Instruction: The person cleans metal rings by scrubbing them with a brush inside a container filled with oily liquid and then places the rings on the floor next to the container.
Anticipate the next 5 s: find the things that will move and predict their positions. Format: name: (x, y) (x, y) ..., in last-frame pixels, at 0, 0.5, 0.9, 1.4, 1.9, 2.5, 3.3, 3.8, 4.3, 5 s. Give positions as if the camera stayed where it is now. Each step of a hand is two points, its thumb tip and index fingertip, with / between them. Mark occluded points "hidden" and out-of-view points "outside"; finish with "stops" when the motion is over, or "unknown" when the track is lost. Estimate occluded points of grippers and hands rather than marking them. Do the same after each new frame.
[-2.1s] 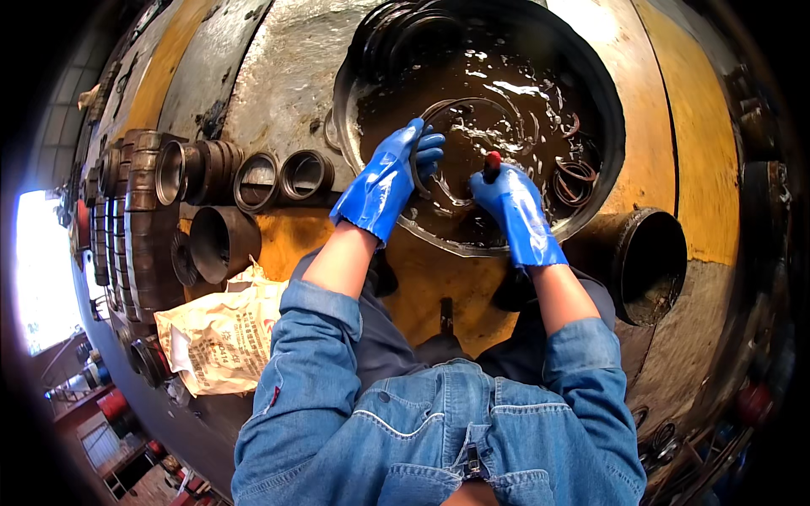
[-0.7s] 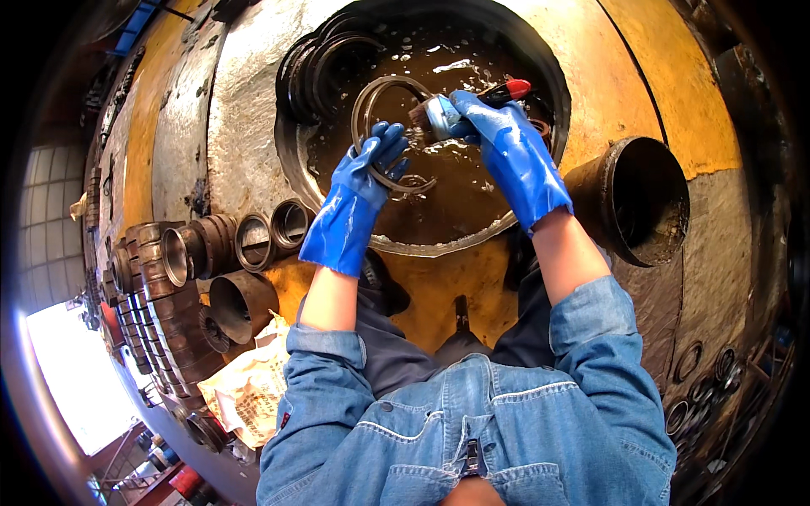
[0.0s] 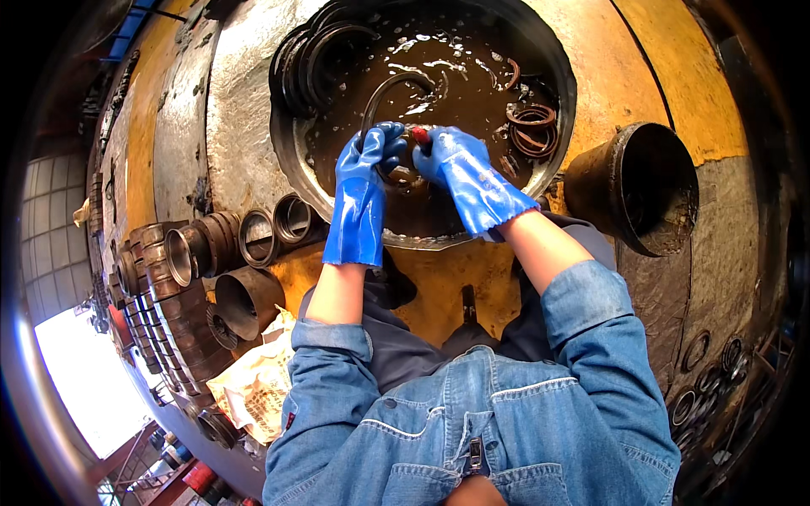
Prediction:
pair of thin metal rings: (402, 126) (393, 129) (372, 140) (383, 135) (419, 138) (404, 179) (388, 188) (402, 145) (388, 154) (387, 162)
paintbrush with red-tipped black handle: (420, 142) (418, 133) (394, 141) (420, 140) (488, 80) (422, 140) (405, 122) (469, 109) (380, 147) (452, 174)
left hand: (377, 129)/(388, 126) (358, 132)/(372, 125) (343, 137)/(362, 131) (358, 138)/(373, 134) (396, 155)/(401, 139) (363, 145)/(376, 142) (379, 163)/(386, 151) (396, 144)/(400, 119) (339, 137)/(373, 129) (351, 149)/(366, 135)
right hand: (416, 150)/(431, 150) (402, 146)/(414, 144) (399, 124)/(376, 103) (393, 159)/(399, 166) (471, 85)/(480, 88) (395, 154)/(404, 165) (383, 124)/(384, 136) (451, 102)/(464, 106) (368, 147)/(364, 137) (452, 167)/(451, 162)

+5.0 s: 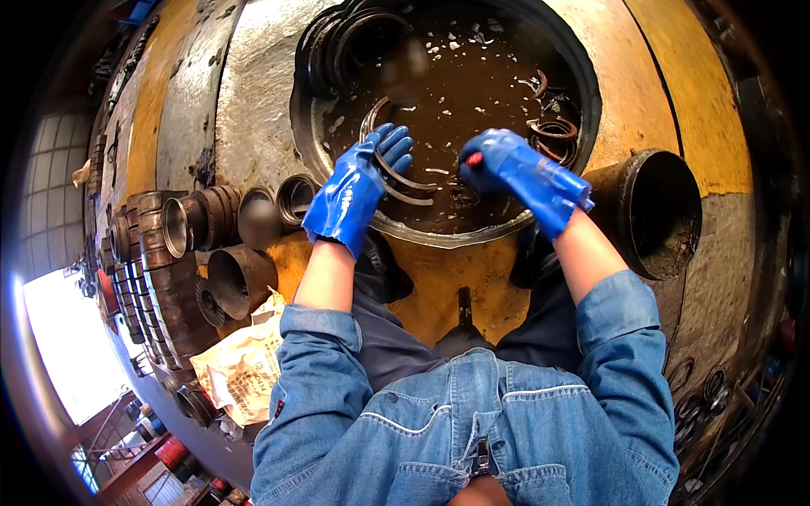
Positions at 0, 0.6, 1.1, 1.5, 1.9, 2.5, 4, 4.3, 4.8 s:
pair of thin metal rings: (405, 154) (405, 140) (414, 153) (418, 154) (407, 169) (431, 152) (412, 149) (412, 149) (408, 124)
paintbrush with red-tipped black handle: (470, 175) (431, 176) (467, 111) (466, 97) (406, 128) (494, 113) (455, 92) (439, 131) (451, 120)
left hand: (372, 136)/(387, 124) (343, 127)/(388, 123) (392, 146)/(396, 134) (398, 154)/(403, 137) (398, 158)/(399, 136) (416, 142)/(430, 140) (381, 145)/(395, 144) (387, 140)/(400, 142) (377, 120)/(401, 118)
right hand: (471, 168)/(469, 163) (424, 189)/(416, 180) (449, 111)/(445, 115) (458, 98)/(460, 110) (403, 123)/(408, 134) (479, 117)/(484, 127) (433, 89)/(433, 101) (440, 133)/(440, 124) (441, 122)/(444, 117)

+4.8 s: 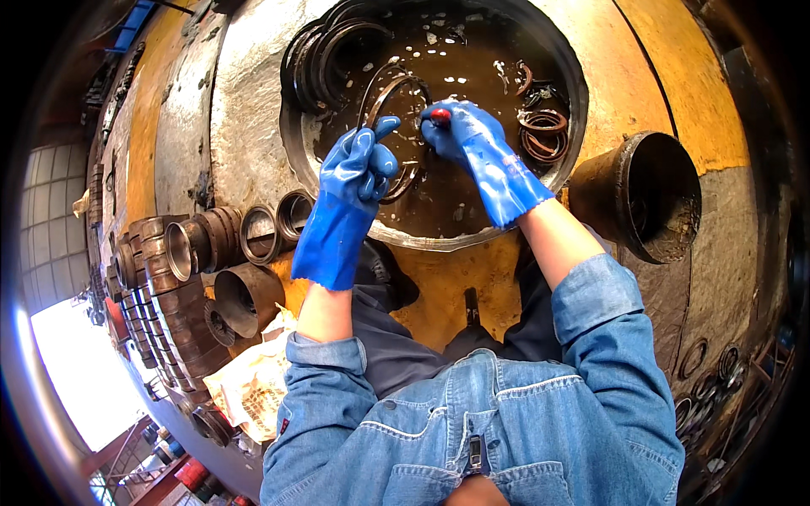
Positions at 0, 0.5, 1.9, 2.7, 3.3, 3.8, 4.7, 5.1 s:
pair of thin metal rings: (394, 133) (402, 131) (398, 175) (407, 171) (408, 158) (399, 142) (387, 150) (393, 152)
paintbrush with red-tipped black handle: (438, 124) (444, 123) (420, 114) (456, 104) (421, 109) (465, 115) (446, 125) (427, 107)
left hand: (363, 133)/(387, 127) (374, 131)/(397, 127) (372, 152)/(379, 146) (379, 152)/(387, 148) (381, 147)/(385, 147) (364, 132)/(379, 128) (350, 145)/(373, 140) (357, 146)/(372, 144)
right hand: (428, 127)/(431, 121) (432, 111)/(426, 121) (407, 113)/(395, 118) (443, 103)/(451, 121) (406, 110)/(410, 120) (462, 103)/(457, 120) (435, 128)/(445, 136) (416, 110)/(409, 113)

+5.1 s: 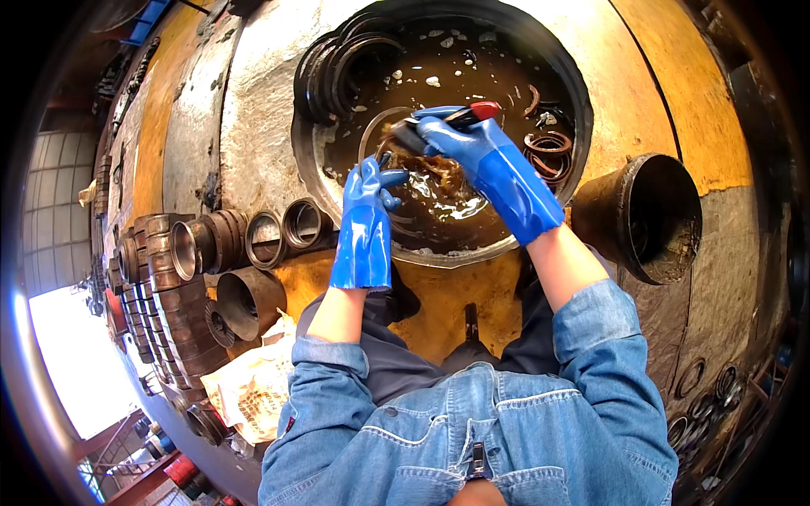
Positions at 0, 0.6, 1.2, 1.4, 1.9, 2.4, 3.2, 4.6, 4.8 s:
pair of thin metal rings: (402, 167) (407, 156) (385, 155) (396, 165) (389, 155) (402, 163) (385, 141) (421, 158) (427, 145)
paintbrush with red-tipped black handle: (438, 125) (484, 143) (416, 148) (425, 159) (464, 123) (463, 113) (434, 161) (462, 149) (502, 123)
left hand: (367, 160)/(382, 157) (375, 146)/(393, 147) (350, 144)/(382, 140) (370, 150)/(406, 150) (372, 153)/(392, 157) (344, 155)/(391, 161) (349, 141)/(383, 143) (412, 146)/(435, 156) (387, 130)/(418, 130)
right hand: (426, 128)/(420, 131) (473, 136)/(464, 142) (424, 148)/(401, 128) (427, 166)/(425, 161) (458, 127)/(456, 113) (451, 123)/(444, 106) (423, 147)/(417, 155) (452, 157)/(461, 169) (493, 121)/(506, 131)

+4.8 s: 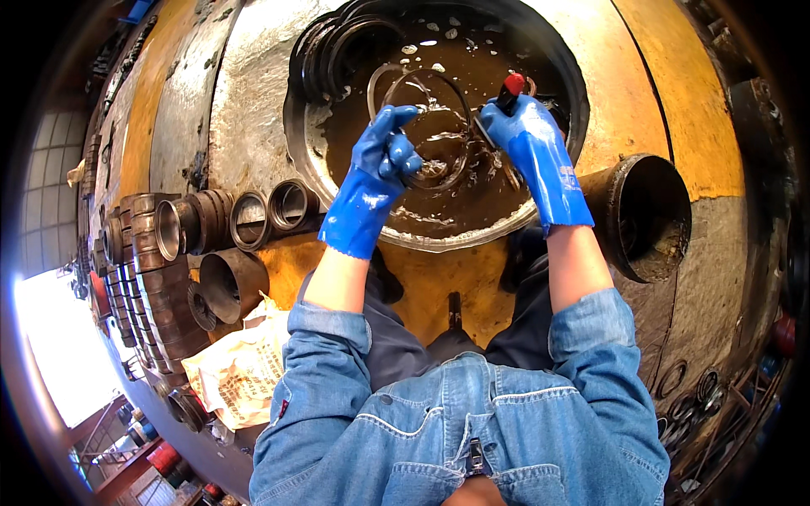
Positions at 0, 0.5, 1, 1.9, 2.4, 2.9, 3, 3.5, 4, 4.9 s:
pair of thin metal rings: (421, 128) (385, 153) (355, 141) (360, 118) (367, 110) (397, 105) (401, 108) (436, 106) (440, 106) (421, 101)
paintbrush with red-tipped black handle: (499, 111) (483, 110) (465, 107) (457, 109) (489, 98) (462, 101) (467, 102) (507, 73) (513, 71) (493, 99)
left hand: (382, 110)/(413, 112) (359, 153)/(371, 148) (363, 164)/(359, 168) (307, 118)/(324, 107) (289, 125)/(311, 108) (317, 116)/(338, 98) (327, 116)/(347, 100) (383, 122)/(394, 123) (387, 121)/(393, 115) (347, 108)/(361, 101)
right hand: (490, 108)/(501, 120) (472, 110)/(485, 125) (458, 113)/(467, 123) (452, 119)/(457, 119) (482, 90)/(486, 115) (475, 84)/(467, 86) (477, 84)/(470, 88) (509, 65)/(505, 58) (524, 64)/(522, 56) (499, 84)/(499, 80)

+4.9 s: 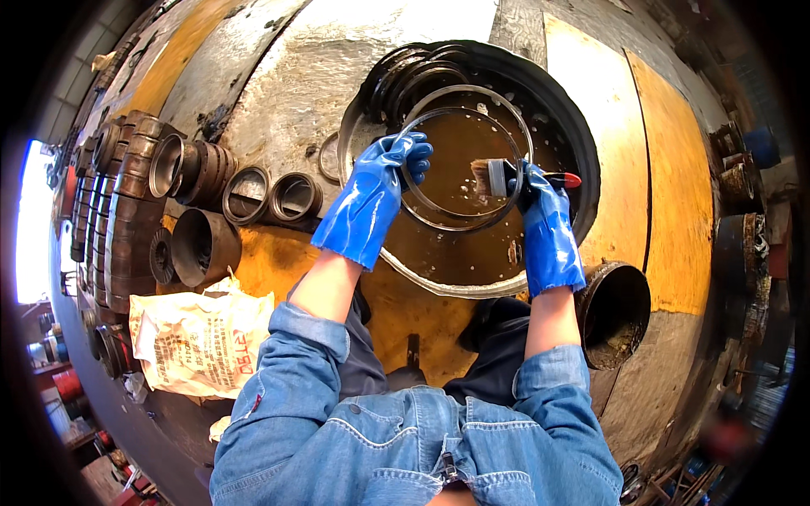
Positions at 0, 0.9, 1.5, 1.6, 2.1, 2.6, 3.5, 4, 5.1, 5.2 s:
pair of thin metal rings: (463, 158) (444, 158) (405, 144) (408, 145) (409, 145) (401, 141) (425, 153) (431, 161) (440, 158) (447, 160)
paintbrush with red-tipped black handle: (519, 178) (529, 178) (517, 164) (519, 163) (522, 162) (514, 153) (542, 194) (542, 194) hidden hidden
left hand: (405, 137)/(417, 136) (392, 142)/(401, 141) (355, 131)/(380, 138) (359, 130)/(386, 138) (360, 130)/(386, 137) (357, 130)/(379, 135) (372, 134)/(388, 143) (379, 146)/(393, 156) (394, 158)/(398, 156) (402, 166)/(401, 163)
right hand: (529, 168)/(529, 164) (507, 168)/(504, 173) (505, 160)/(497, 166) (507, 160)/(497, 167) (509, 160)/(499, 168) (504, 153)/(499, 161) (557, 168)/(554, 169) (513, 156)/(485, 160) (493, 166)/(489, 162) (502, 163)/(496, 161)

